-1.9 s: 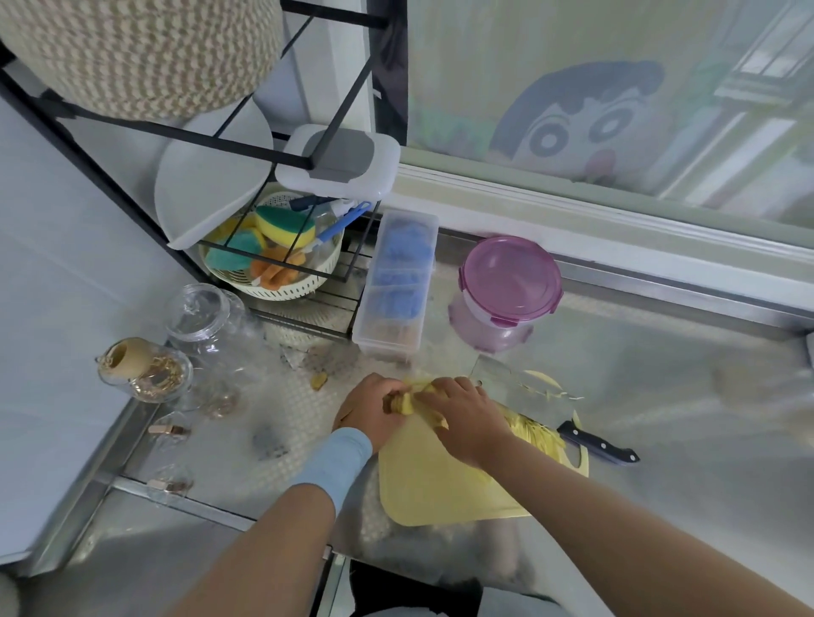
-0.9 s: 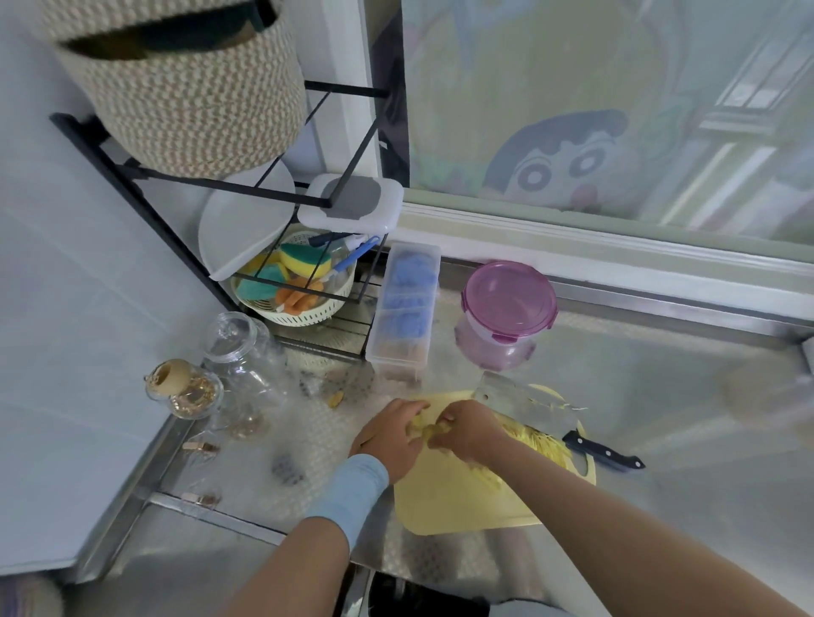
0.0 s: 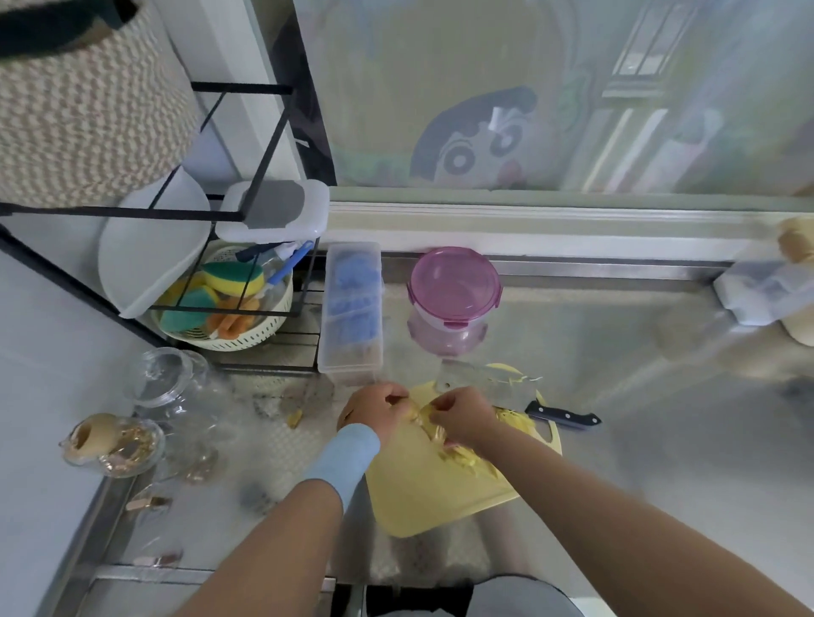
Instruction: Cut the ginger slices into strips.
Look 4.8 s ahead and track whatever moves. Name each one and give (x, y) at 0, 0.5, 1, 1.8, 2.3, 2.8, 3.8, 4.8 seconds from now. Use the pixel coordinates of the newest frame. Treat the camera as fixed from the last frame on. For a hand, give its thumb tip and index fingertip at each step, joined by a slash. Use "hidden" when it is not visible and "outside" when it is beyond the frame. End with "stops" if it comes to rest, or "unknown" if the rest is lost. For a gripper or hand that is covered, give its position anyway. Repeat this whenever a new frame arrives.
cleaver with black handle: (509, 392) (509, 392) (509, 392) (508, 380) (462, 453) (488, 417) (497, 366) (491, 374)
stack of ginger slices: (429, 420) (409, 475) (416, 497) hidden hidden (420, 484) hidden (410, 486)
pile of ginger strips: (506, 433) (506, 433) (506, 433) (506, 433) (506, 433) (525, 423) (510, 423) (510, 423)
left hand: (406, 402)/(410, 394) (392, 430)/(404, 418) (425, 452)/(431, 427) (436, 430)/(447, 420) (422, 480)/(424, 450) (425, 490)/(427, 456) (444, 396)/(456, 374) (411, 495)/(392, 454)
right hand: (436, 417)/(431, 417) (413, 464)/(407, 460) (497, 425)/(473, 415) (540, 405)/(528, 387) (478, 483)/(483, 489) (511, 449)/(510, 452) (532, 391)/(509, 378) (436, 477)/(424, 460)

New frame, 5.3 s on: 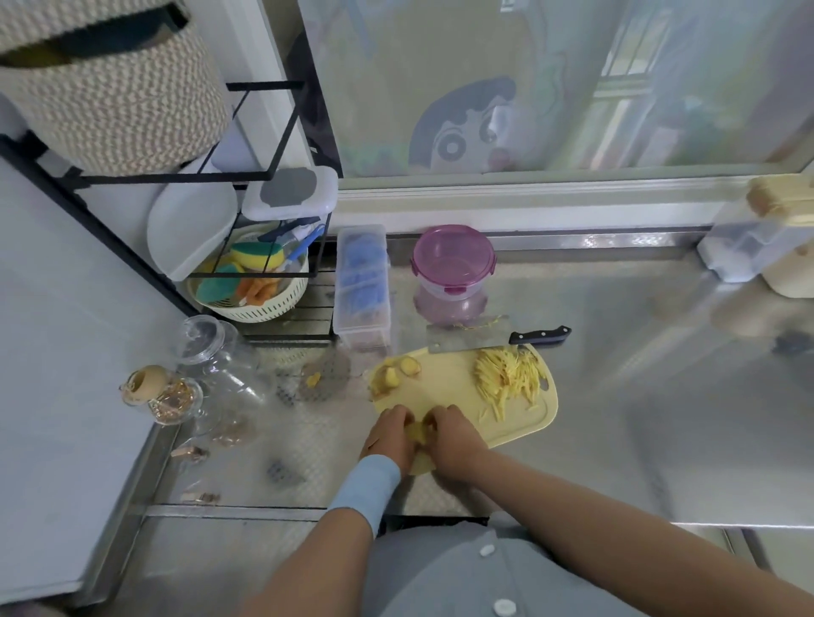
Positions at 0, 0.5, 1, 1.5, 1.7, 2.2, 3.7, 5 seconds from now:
stack of ginger slices: (418, 431) (430, 402) (427, 404) (425, 412) (431, 411) (432, 398) (435, 424) (432, 427)
left hand: (412, 436)/(412, 419) (435, 404)/(435, 385) (430, 386)/(425, 375) (422, 403)/(419, 396) (426, 403)/(421, 396) (425, 394)/(422, 385) (438, 430)/(419, 405) (423, 437)/(424, 435)
right hand: (426, 435)/(429, 423) (436, 413)/(437, 406) (434, 403)/(433, 401) (435, 413)/(434, 411) (440, 410)/(437, 411) (440, 393)/(435, 398) (453, 416)/(455, 431) (444, 414)/(443, 411)

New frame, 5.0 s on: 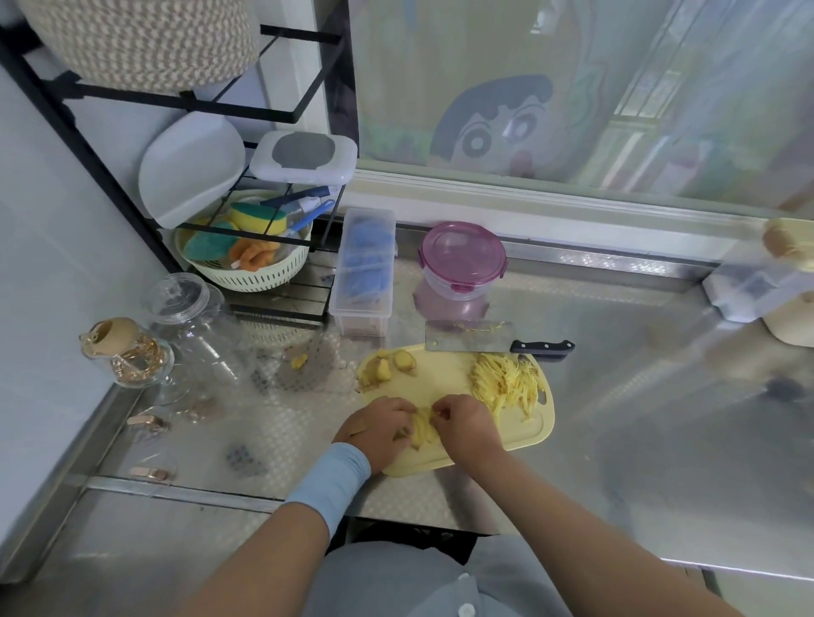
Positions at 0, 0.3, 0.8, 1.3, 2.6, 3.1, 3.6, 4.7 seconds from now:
cleaver with black handle: (491, 338) (491, 338) (491, 338) (491, 338) (489, 337) (457, 364) (447, 417) (440, 415)
left hand: (411, 437)/(412, 435) (413, 438)/(422, 408) (413, 435)/(424, 403) (426, 444)/(418, 416) (463, 336)/(468, 331) (407, 413)/(413, 414) (414, 445)/(421, 435) (439, 447)/(422, 414)
right hand: (436, 415)/(434, 412) (439, 423)/(434, 416) (440, 415)/(431, 409) (445, 429)/(425, 407) (530, 351)/(507, 322) (493, 381)/(477, 372) (484, 436)/(468, 420) (485, 438)/(464, 423)

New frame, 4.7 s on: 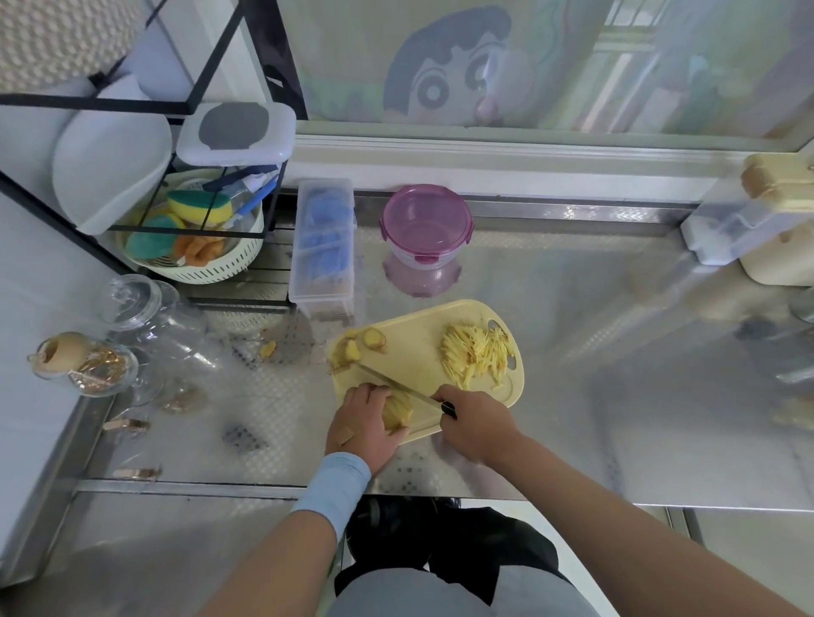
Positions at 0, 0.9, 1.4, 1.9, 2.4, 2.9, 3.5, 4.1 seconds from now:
cleaver with black handle: (410, 391) (412, 391) (401, 393) (401, 397) (400, 396) stops
left hand: (408, 423)/(391, 392) (381, 440)/(399, 421) (381, 439)/(391, 425) (398, 416)/(406, 405) (382, 445)/(401, 426) (385, 419)/(400, 405) (388, 425)/(398, 415) (407, 415)/(406, 413)
right hand: (452, 411)/(433, 398) (451, 409)/(436, 400) (440, 420)/(421, 394) (451, 432)/(428, 399) (449, 435)/(427, 414) (440, 429)/(416, 408) (436, 425)/(419, 412) (444, 433)/(424, 415)

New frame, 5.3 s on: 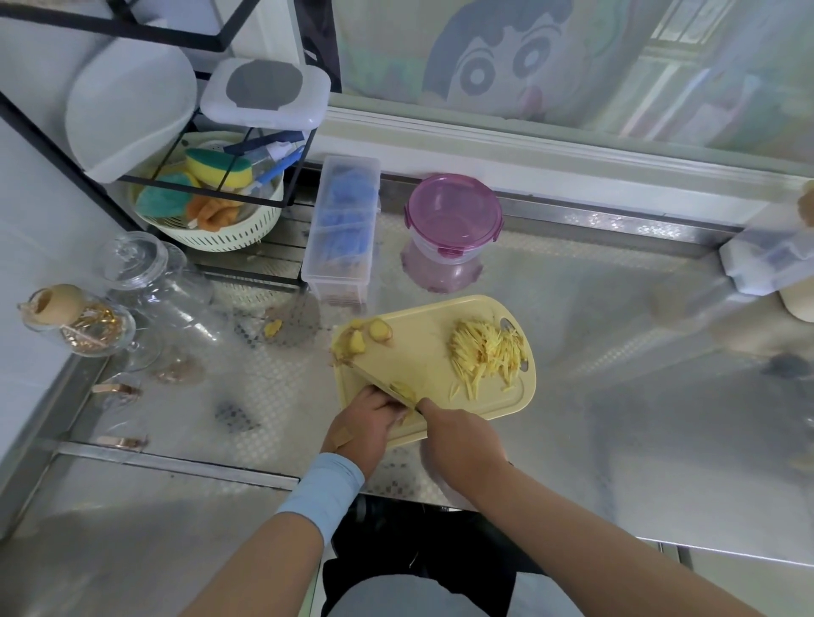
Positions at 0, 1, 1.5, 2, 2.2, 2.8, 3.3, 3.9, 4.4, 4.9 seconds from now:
left hand: (397, 416)/(410, 413) (397, 410)/(408, 410) (396, 410)/(398, 414) (396, 409)/(401, 408) (395, 410)/(399, 410) stops
right hand: (446, 434)/(428, 417) (449, 437)/(437, 426) (447, 432)/(433, 421) (451, 440)/(441, 429) (445, 432)/(436, 424) (443, 435)/(433, 425) (444, 441)/(441, 435) (448, 445)/(444, 440) (428, 423)/(418, 414) (440, 438)/(438, 435)

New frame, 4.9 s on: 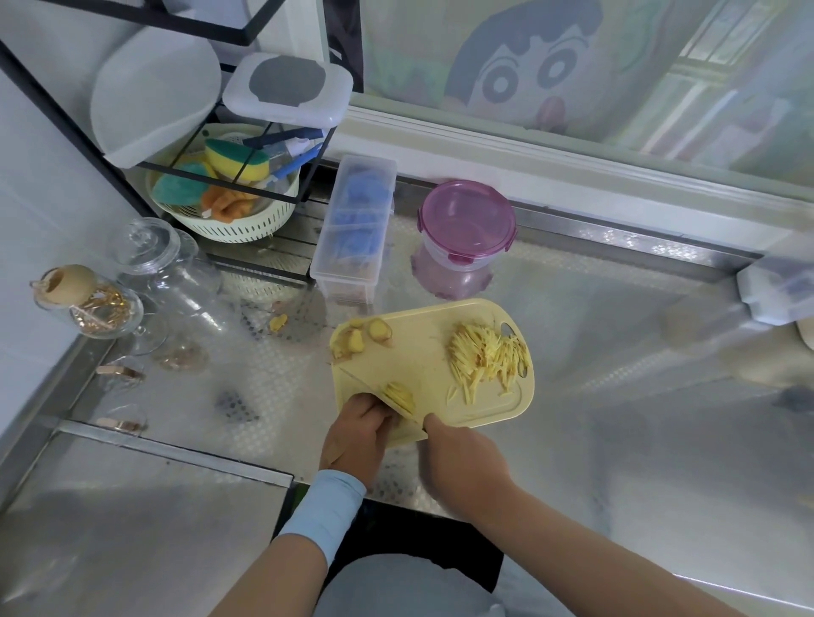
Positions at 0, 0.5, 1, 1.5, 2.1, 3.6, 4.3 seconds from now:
cleaver with black handle: (396, 407) (392, 400) (390, 406) (390, 404) (386, 400) (383, 399) (380, 397)
right hand: (438, 446)/(436, 442) (432, 438)/(424, 433) (431, 445)/(426, 439) (431, 447)/(425, 438) (421, 435)/(413, 424) stops

